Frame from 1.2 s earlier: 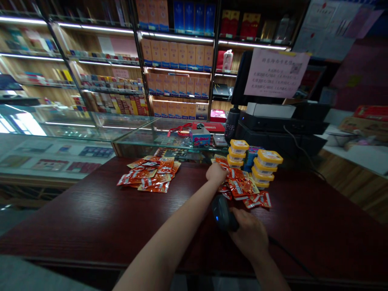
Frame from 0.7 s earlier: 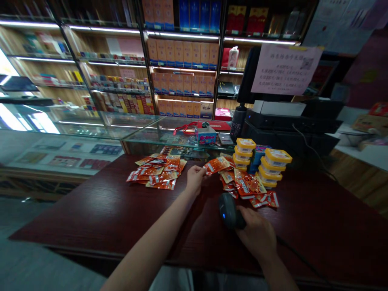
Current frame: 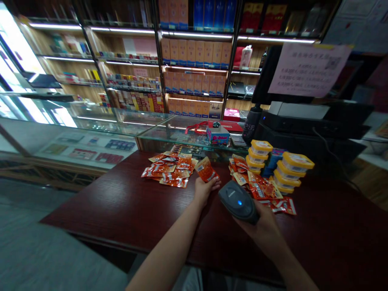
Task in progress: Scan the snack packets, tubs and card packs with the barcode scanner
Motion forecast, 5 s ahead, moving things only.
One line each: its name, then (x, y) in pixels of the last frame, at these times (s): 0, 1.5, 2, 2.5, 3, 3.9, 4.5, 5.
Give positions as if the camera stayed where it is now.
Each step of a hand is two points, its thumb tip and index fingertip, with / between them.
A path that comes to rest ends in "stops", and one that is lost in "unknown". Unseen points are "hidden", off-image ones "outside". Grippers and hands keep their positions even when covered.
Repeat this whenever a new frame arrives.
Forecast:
black barcode scanner: (239, 202) (245, 218) (246, 216) (245, 216) (244, 215) (245, 213) (245, 212) (248, 192)
orange snack packet: (207, 171) (173, 158) (164, 163) hidden hidden hidden hidden hidden
orange snack packet: hidden hidden hidden hidden (240, 162) (241, 160) (220, 170) (220, 170)
left hand: (219, 178)/(216, 177) (175, 159)/(175, 155) (162, 164)/(158, 159) (176, 181)/(174, 170) (204, 175)/(203, 167) (238, 160)/(234, 163) (221, 182)/(213, 186) (221, 183)/(214, 186)
right hand: (234, 215)/(234, 201) (256, 226)/(251, 213) (255, 225)/(250, 212) (256, 226)/(250, 213) (256, 225)/(250, 212) (258, 225)/(252, 211) (255, 223)/(251, 207) (239, 201)/(241, 201)

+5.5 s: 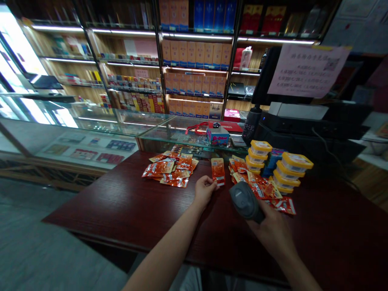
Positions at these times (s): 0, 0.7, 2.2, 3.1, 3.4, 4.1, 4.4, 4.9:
black barcode scanner: (246, 202) (250, 217) (247, 216) (246, 215) (250, 202) (247, 203) (245, 216) (243, 219)
orange snack packet: (218, 171) (174, 169) hidden hidden hidden hidden hidden hidden
orange snack packet: hidden hidden (239, 163) (220, 171) (221, 173) (221, 174) (218, 173) (164, 153)
left hand: (220, 182)/(212, 185) (179, 172)/(176, 176) (235, 168)/(235, 171) (222, 181)/(216, 181) (220, 184)/(216, 186) (220, 185)/(215, 186) (217, 182)/(213, 183) (171, 155)/(166, 154)
right hand: (248, 212)/(249, 202) (260, 226)/(255, 213) (259, 226)/(254, 214) (259, 225)/(252, 213) (246, 214)/(246, 203) (248, 215)/(248, 205) (257, 226)/(251, 213) (255, 229)/(247, 216)

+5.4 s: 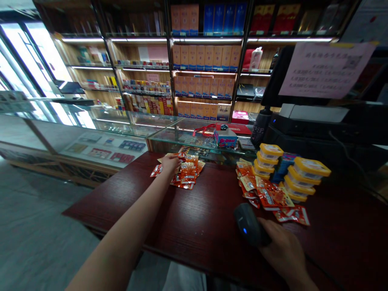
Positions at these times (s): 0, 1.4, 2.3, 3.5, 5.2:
black barcode scanner: (250, 225) (251, 222) (251, 220) (263, 212) (266, 224)
orange snack packet: (273, 196) (278, 192) (220, 176) (225, 177) (189, 163)
right hand: (264, 236)/(255, 221) (265, 235)/(259, 220) (265, 235)/(258, 220) (255, 223)/(256, 215) (275, 236)/(273, 219)

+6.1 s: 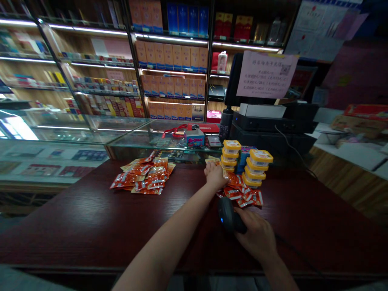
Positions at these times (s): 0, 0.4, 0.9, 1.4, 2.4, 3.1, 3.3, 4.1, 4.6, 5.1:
black barcode scanner: (229, 215) (229, 215) (227, 211) (212, 218) (229, 223) (228, 222) (227, 222) (228, 219) stops
orange snack packet: (223, 173) (227, 175) (189, 190) (191, 193) (184, 179) (151, 164) hidden hidden hidden hidden
orange snack packet: hidden hidden hidden hidden hidden hidden hidden (224, 179) (222, 176) (196, 177)
left hand: (230, 182)/(223, 172) (226, 174)/(225, 169) (182, 180)/(182, 181) (183, 182)/(185, 182) (171, 178)/(171, 182) (148, 164)/(149, 161) (161, 171)/(160, 165) (220, 182)/(218, 177) (223, 187)/(217, 173) (202, 182)/(201, 178)
right hand: (241, 226)/(234, 210) (241, 226)/(235, 210) (233, 223)/(231, 210) (209, 234)/(210, 217) (239, 231)/(235, 218) (239, 228)/(233, 217) stops

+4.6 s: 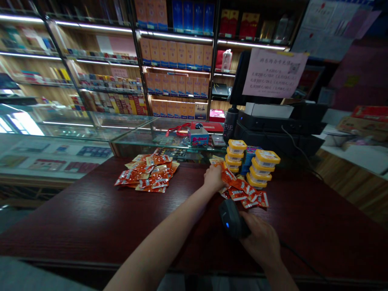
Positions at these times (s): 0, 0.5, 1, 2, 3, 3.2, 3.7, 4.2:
orange snack packet: (227, 175) (200, 175) (195, 179) (174, 170) (150, 164) hidden hidden hidden
orange snack packet: hidden hidden hidden hidden hidden (216, 167) (218, 167) (199, 169)
left hand: (227, 187)/(221, 172) (207, 181)/(206, 177) (203, 184)/(201, 178) (178, 173)/(172, 165) (163, 171)/(160, 164) (185, 172)/(184, 165) (214, 165)/(211, 167) (197, 168)/(193, 170)
right hand: (244, 228)/(238, 215) (244, 228)/(237, 215) (234, 228)/(233, 216) (243, 227)/(238, 216) stops

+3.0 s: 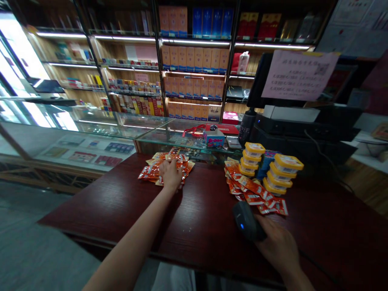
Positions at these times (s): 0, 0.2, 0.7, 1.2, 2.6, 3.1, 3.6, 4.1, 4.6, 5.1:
orange snack packet: hidden (232, 168) (234, 168) (215, 169) (213, 179) (167, 156) (163, 157) hidden hidden hidden
orange snack packet: hidden hidden hidden hidden hidden hidden hidden (235, 176) (236, 175) (217, 173)
left hand: (181, 167)/(178, 161) (202, 170)/(200, 163) (230, 166)/(226, 167) (213, 167)/(209, 168) (213, 182)/(211, 180) (174, 157)/(171, 159) (168, 158)/(168, 156) (205, 170)/(206, 168) (230, 174)/(229, 177) (209, 170)/(207, 171)

